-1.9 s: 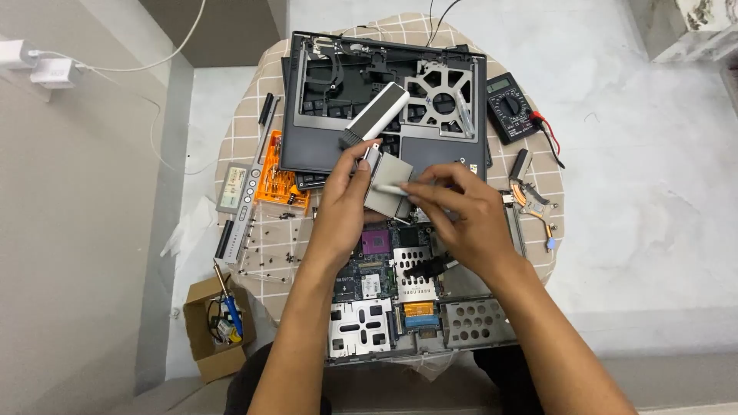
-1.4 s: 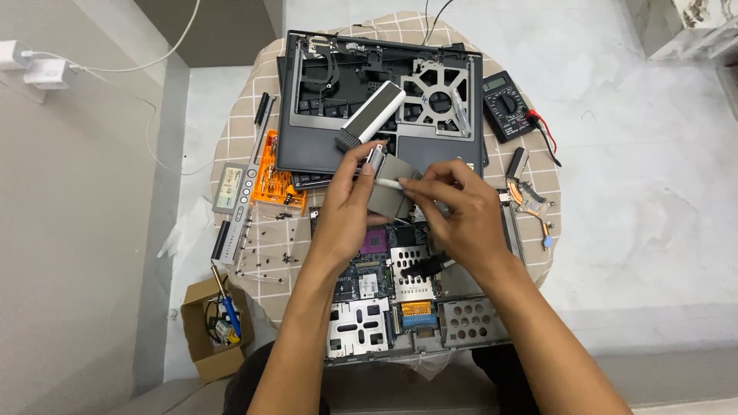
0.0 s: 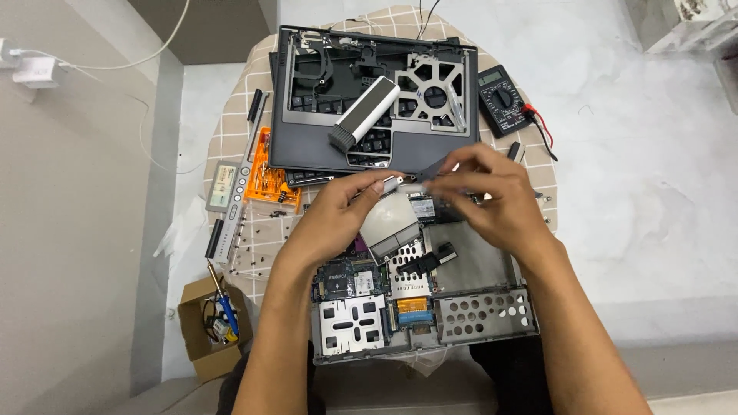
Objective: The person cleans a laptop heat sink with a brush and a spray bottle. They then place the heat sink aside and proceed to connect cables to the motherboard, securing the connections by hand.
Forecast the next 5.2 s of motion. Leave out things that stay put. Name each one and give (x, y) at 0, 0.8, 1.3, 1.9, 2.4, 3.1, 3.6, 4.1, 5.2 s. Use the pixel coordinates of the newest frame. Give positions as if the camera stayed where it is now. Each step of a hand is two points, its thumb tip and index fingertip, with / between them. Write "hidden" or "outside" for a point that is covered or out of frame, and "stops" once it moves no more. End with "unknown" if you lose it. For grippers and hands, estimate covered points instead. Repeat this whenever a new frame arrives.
silver laptop touchpad module: (390, 219) (403, 187) (396, 200) (400, 197) (385, 184) (394, 199) (388, 197) (381, 179) (381, 177)
light blue cleaning pen: (436, 189) (471, 166) (492, 153) (418, 176) (442, 177) (438, 169) (435, 172) (441, 165) (403, 182)
left hand: (379, 185)/(402, 174) (378, 167)/(401, 146) (364, 171)/(386, 155) (373, 173)/(392, 161) (350, 164)/(366, 149) (366, 172)/(385, 158) (360, 168)/(381, 157) (344, 156)/(360, 140) (351, 159)/(364, 140)
right hand: (435, 189)/(426, 187) (382, 212)/(400, 177) (457, 146)/(453, 161) (386, 190)/(392, 167) (432, 180)/(429, 167) (444, 167)/(429, 167) (441, 174)/(427, 175) (448, 164)/(437, 161) (402, 184)/(393, 178)

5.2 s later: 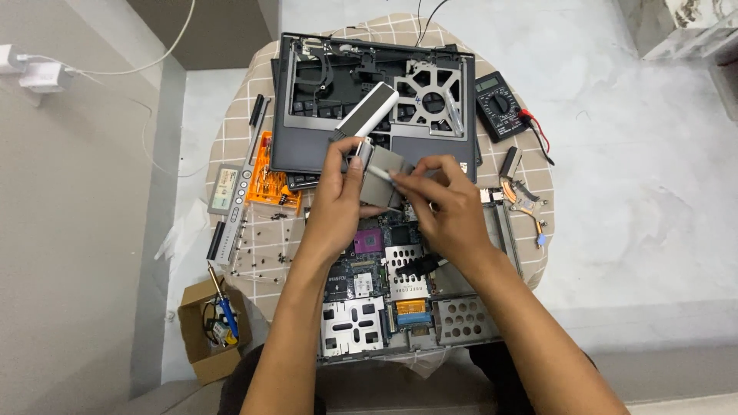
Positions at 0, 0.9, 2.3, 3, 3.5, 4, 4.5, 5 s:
silver laptop touchpad module: (382, 179) (370, 164) (371, 169) (387, 183) (396, 183) stops
light blue cleaning pen: (404, 183) (387, 207) (436, 169) (435, 169) (473, 129) (504, 168) (464, 188) (464, 188)
left hand: (353, 161)/(365, 142) (333, 153)/(338, 131) (379, 174)/(350, 137) (350, 164)/(372, 148) (371, 171)/(375, 149) (398, 190)/(396, 147) stops
right hand: (402, 185)/(394, 179) (396, 209)/(383, 209) (436, 170)/(429, 156) (435, 168)/(426, 162) (478, 143)/(481, 121) (490, 148)/(493, 152) (422, 179)/(431, 171) (426, 177)/(431, 165)

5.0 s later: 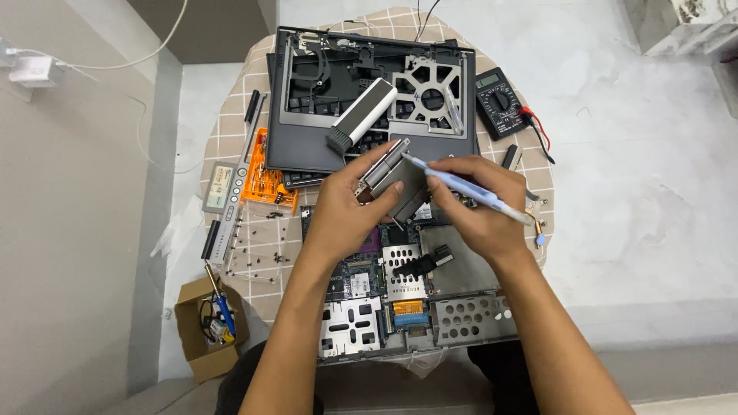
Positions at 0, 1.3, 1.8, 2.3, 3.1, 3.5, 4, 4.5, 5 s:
silver laptop touchpad module: (397, 182) (396, 185) (389, 181) (394, 178) (392, 201) (381, 193) (366, 137) stops
light blue cleaning pen: (466, 188) (467, 191) (443, 210) (429, 227) (474, 182) (468, 181) (484, 195) (458, 211) (457, 213)
left hand: (401, 187)/(398, 142) (394, 190)/(394, 145) (395, 189)/(390, 150) (394, 188)/(390, 153) (387, 195)/(397, 178) (389, 209)/(369, 166) (388, 165)/(386, 143) (387, 168)/(378, 140) (384, 169)/(379, 141)
right hand: (427, 177)/(432, 165) (433, 176)/(435, 166) (405, 195)/(401, 185) (391, 215)/(384, 205) (423, 179)/(439, 153) (412, 184)/(433, 156) (453, 162)/(439, 155) (429, 185)/(431, 175) (427, 184)/(425, 175)

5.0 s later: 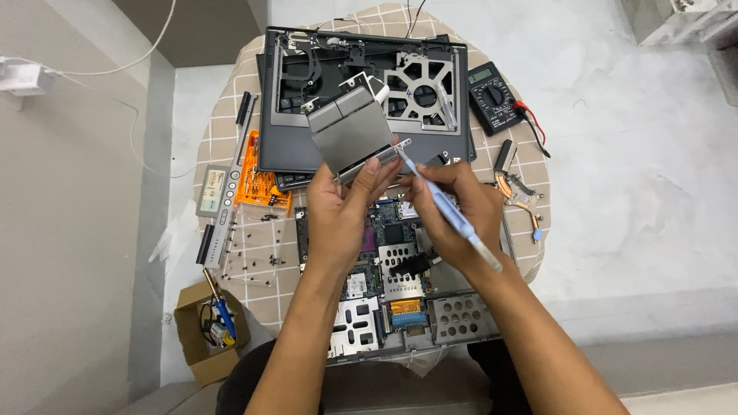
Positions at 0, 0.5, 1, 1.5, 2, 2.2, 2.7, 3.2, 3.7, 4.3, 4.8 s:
silver laptop touchpad module: (352, 131) (349, 132) (349, 133) (346, 133) (302, 131) (285, 146) (271, 155) (349, 158) (488, 153) (496, 146) (499, 137)
light blue cleaning pen: (450, 209) (451, 204) (443, 211) (451, 202) (505, 169) (490, 155) (448, 131) (447, 121) hidden hidden hidden
white and grey cleaning brush with tool slots: (377, 89) (377, 89) (377, 89) (377, 89) (377, 89) (377, 89) (377, 89) (377, 89) (352, 110) (315, 90) (202, 115)
left hand: (376, 167)/(370, 138) (377, 166)/(371, 140) (376, 165)/(371, 141) (372, 167)/(366, 139) (326, 153)/(318, 139) (313, 163)/(283, 148) (260, 172)/(276, 169) (371, 188)/(344, 162) (340, 156)/(333, 117) (309, 135)/(298, 106) (214, 158)/(186, 132)
right hand: (419, 181)/(417, 172) (422, 175)/(423, 169) (416, 183)/(415, 176) (418, 171)/(419, 166) (473, 138)/(472, 132) (464, 138)/(470, 131) (456, 143)/(440, 118) (410, 163)/(400, 144) (510, 138)/(499, 141) (522, 133)/(509, 135) (525, 127)/(514, 127)

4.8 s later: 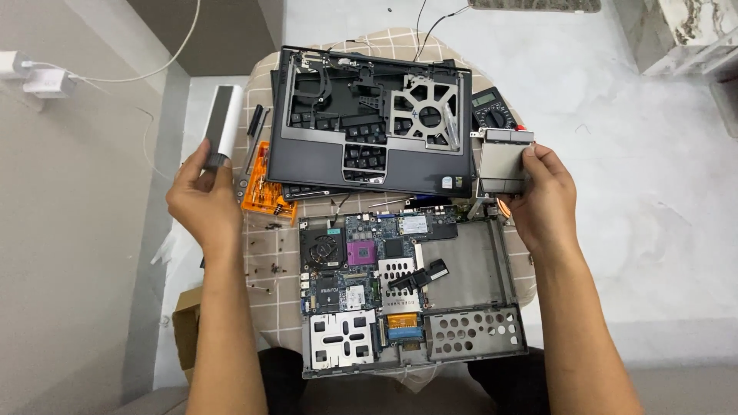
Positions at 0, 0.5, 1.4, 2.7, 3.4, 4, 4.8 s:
silver laptop touchpad module: (505, 161) (486, 192) (477, 282) stops
light blue cleaning pen: hidden hidden (482, 199) (420, 206) (398, 175) (398, 176) (418, 193)
white and grey cleaning brush with tool slots: (221, 127) (258, 93) (345, 137) (373, 177) (346, 163) (351, 170) (358, 170)
left hand: (228, 168)/(203, 142) (223, 153)/(234, 128) (302, 151)/(322, 157) (417, 199)/(399, 188) (399, 183)/(379, 175) (403, 182)/(381, 177) (401, 183)/(383, 187)
right hand: (530, 152)/(519, 151) (504, 182)/(501, 176) (496, 199)/(487, 186) (423, 198)/(421, 162) (413, 218)/(421, 162) (407, 223)/(408, 174) (422, 196)/(424, 181)

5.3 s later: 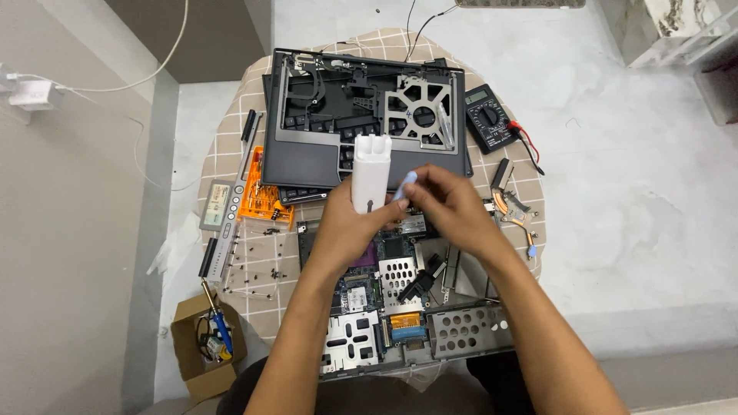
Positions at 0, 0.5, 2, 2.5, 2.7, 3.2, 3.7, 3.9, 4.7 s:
light blue cleaning pen: (405, 187) (393, 183) (430, 214) (471, 138) (452, 155) (451, 157) (389, 147) (323, 145) (236, 189)
white and grey cleaning brush with tool slots: (370, 176) (364, 174) (403, 196) (385, 181) (407, 199) (405, 202) (374, 180) (313, 182) (239, 205)
small clear spray bottle: (445, 127) (440, 121) (429, 142) hidden hidden hidden hidden hidden hidden
left hand: (410, 205)/(390, 190) (397, 203)/(374, 181) (424, 237)/(413, 199) (420, 219)/(400, 183) (428, 239)/(416, 200) (425, 241)/(415, 206) (408, 214)/(393, 190) (334, 195)/(327, 169) (272, 218)/(260, 193)
right hand: (400, 189)/(398, 190) (452, 139)/(454, 125) (413, 164)/(406, 153) (476, 121)/(463, 128) (441, 145)/(436, 148) (445, 144)/(437, 134) (435, 157)/(405, 135) (470, 138)/(456, 95) (433, 155)/(414, 137)

